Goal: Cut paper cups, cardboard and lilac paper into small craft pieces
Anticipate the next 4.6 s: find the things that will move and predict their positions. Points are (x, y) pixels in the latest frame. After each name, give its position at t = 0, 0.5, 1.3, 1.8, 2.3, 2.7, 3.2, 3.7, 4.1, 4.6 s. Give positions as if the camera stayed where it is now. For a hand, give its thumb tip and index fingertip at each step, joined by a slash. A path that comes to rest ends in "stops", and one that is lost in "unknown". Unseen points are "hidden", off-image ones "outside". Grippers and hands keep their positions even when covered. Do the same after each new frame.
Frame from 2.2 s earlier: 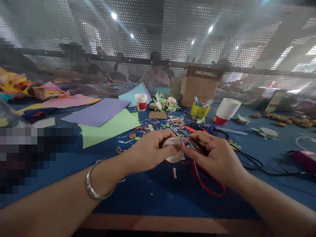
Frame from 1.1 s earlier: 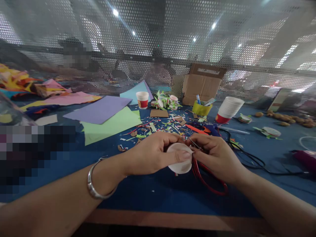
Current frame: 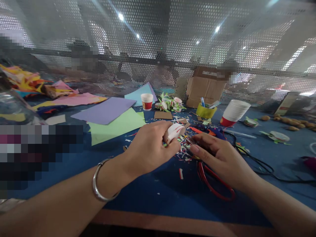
white paper cup base with red edge: (174, 133) (176, 135) (178, 136) (178, 137) (176, 140) (181, 152) (177, 142) (176, 135) (177, 136) (179, 137)
small black thread snips: (192, 142) (191, 142) (193, 143) (193, 144) (195, 143) (198, 146) (196, 143) (193, 146) stops
left hand: (173, 139)/(175, 138) (176, 141)/(176, 140) (177, 142)/(174, 145) (179, 141)/(176, 145) (190, 149)/(186, 139) (194, 141)/(188, 154) (189, 161)/(188, 135) (177, 144)/(184, 128) (175, 143)/(185, 130) (175, 143)/(188, 130)
right hand: (189, 146)/(187, 144) (189, 146)/(186, 145) (191, 146)/(192, 154) (192, 146)/(196, 157) (192, 147)/(197, 155) (192, 148)/(199, 156) (193, 149)/(195, 148) (192, 150)/(199, 160) (190, 151)/(201, 163) (192, 153)/(202, 167)

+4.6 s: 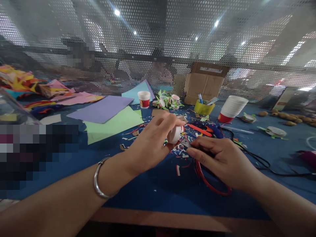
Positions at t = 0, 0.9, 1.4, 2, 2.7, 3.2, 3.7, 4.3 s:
white paper cup base with red edge: (175, 134) (177, 135) (179, 158) (180, 153) (176, 145) (178, 148) (179, 150) (172, 141)
small black thread snips: (191, 145) (192, 142) (196, 144) (198, 145) (192, 146) (193, 148) (194, 150) (196, 133)
left hand: (171, 140)/(184, 127) (179, 140)/(186, 135) (187, 155)/(186, 166) (190, 157)/(186, 166) (182, 147)/(181, 152) (183, 153)/(169, 156) (184, 155)/(175, 161) (182, 134)/(181, 140)
right hand: (188, 150)/(198, 163) (189, 149)/(196, 154) (185, 147)/(187, 149) (187, 149)/(190, 155) (187, 150)/(192, 153) (187, 155)/(194, 159) (188, 156)/(195, 163) (191, 136)/(199, 146)

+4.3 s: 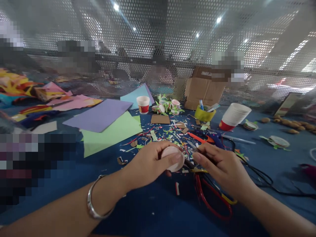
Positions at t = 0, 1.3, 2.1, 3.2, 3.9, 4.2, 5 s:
white paper cup base with red edge: (173, 159) (165, 142) (178, 156) (166, 138) (167, 141) (170, 147) (175, 152)
shallow white paper cup base: hidden hidden (182, 156) (177, 169) stops
small black thread snips: (198, 151) (180, 192) (176, 188) (179, 191) (194, 186) (193, 165) (191, 166)
left hand: (184, 153)/(182, 156) (165, 138)/(169, 135) (182, 163)/(183, 148) (160, 126)/(169, 128) (170, 141)/(172, 129) (173, 158)/(176, 137) (177, 166)/(185, 144)
right hand: (193, 154)/(200, 164) (183, 197)/(174, 183) (193, 171)/(185, 171) (181, 196)/(181, 194) (191, 187)/(194, 192) (199, 163)/(194, 166) (189, 166)/(192, 175)

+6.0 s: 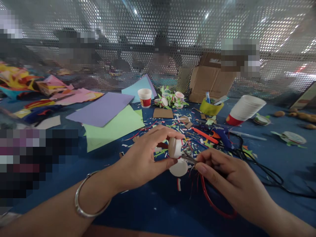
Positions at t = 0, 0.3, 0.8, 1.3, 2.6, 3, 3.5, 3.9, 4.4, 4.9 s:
white paper cup base with red edge: (175, 147) (176, 150) (178, 152) (176, 151) (185, 177) (180, 168) (180, 165) (177, 159) (178, 162) (181, 163)
small black thread snips: (196, 162) (196, 160) (196, 162) (197, 163) (200, 158) (199, 157) (200, 153) (197, 162) (198, 165) (200, 153)
left hand: (177, 160)/(184, 139) (176, 162)/(185, 143) (173, 163)/(190, 146) (182, 165)/(184, 140) (190, 167)/(187, 169) (193, 170)/(187, 170) (190, 158)/(181, 159) (186, 162)/(178, 162) (190, 168)/(179, 166) (193, 166)/(178, 164)
right hand: (195, 163)/(196, 170) (197, 160)/(197, 168) (196, 163)/(195, 171) (199, 160)/(197, 167) (188, 160)/(189, 167) (189, 162)/(192, 170) (202, 154)/(195, 159) (192, 166)/(192, 165) (195, 169)/(194, 166) (199, 157)/(199, 161)

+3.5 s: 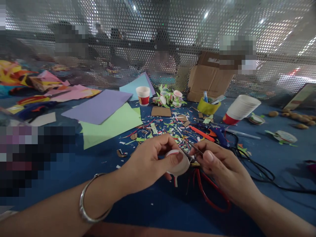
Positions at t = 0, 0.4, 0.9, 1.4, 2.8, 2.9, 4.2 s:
white paper cup base with red edge: (177, 162) (174, 155) (175, 159) (178, 160) (176, 167) (176, 167) (177, 162)
small black thread snips: (197, 150) (193, 159) (194, 161) (196, 150) (193, 160) (193, 161) (193, 156)
left hand: (187, 154)/(178, 156) (183, 158)/(175, 159) (187, 165)/(176, 163) (189, 162)/(175, 161) (190, 167)/(182, 166) (189, 168)/(183, 166) (190, 165)/(175, 162)
right hand: (199, 151)/(192, 156) (189, 162)/(189, 161) (192, 166)/(191, 162) (195, 154)/(195, 158) (183, 170)/(186, 175) (184, 170)/(188, 176) (190, 162)/(194, 169)

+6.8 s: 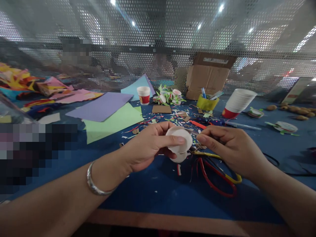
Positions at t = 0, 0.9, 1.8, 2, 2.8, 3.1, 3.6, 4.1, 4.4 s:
white paper cup base with red edge: (179, 140) (183, 145) (179, 136) (177, 136) (172, 131) (168, 125) (172, 130) (172, 132) (173, 137)
small black thread snips: (199, 135) (207, 132) (199, 138) (197, 141) (192, 139) (199, 128) (193, 138) (203, 117) (191, 125)
left hand: (190, 140)/(181, 138) (192, 147)/(190, 143) (192, 140)/(188, 138) (190, 139)/(188, 134) (180, 132)/(177, 127) (178, 127)/(175, 123) (182, 129)/(177, 125) (184, 136)/(178, 130) (186, 144)/(178, 136)
right hand: (196, 136)/(199, 148) (194, 137)/(195, 139) (190, 140)/(192, 142) (189, 143)/(188, 144) (182, 140)/(182, 143) (189, 133)/(191, 140) (183, 141)/(184, 143) (193, 121)/(193, 124) (180, 132)/(185, 136)

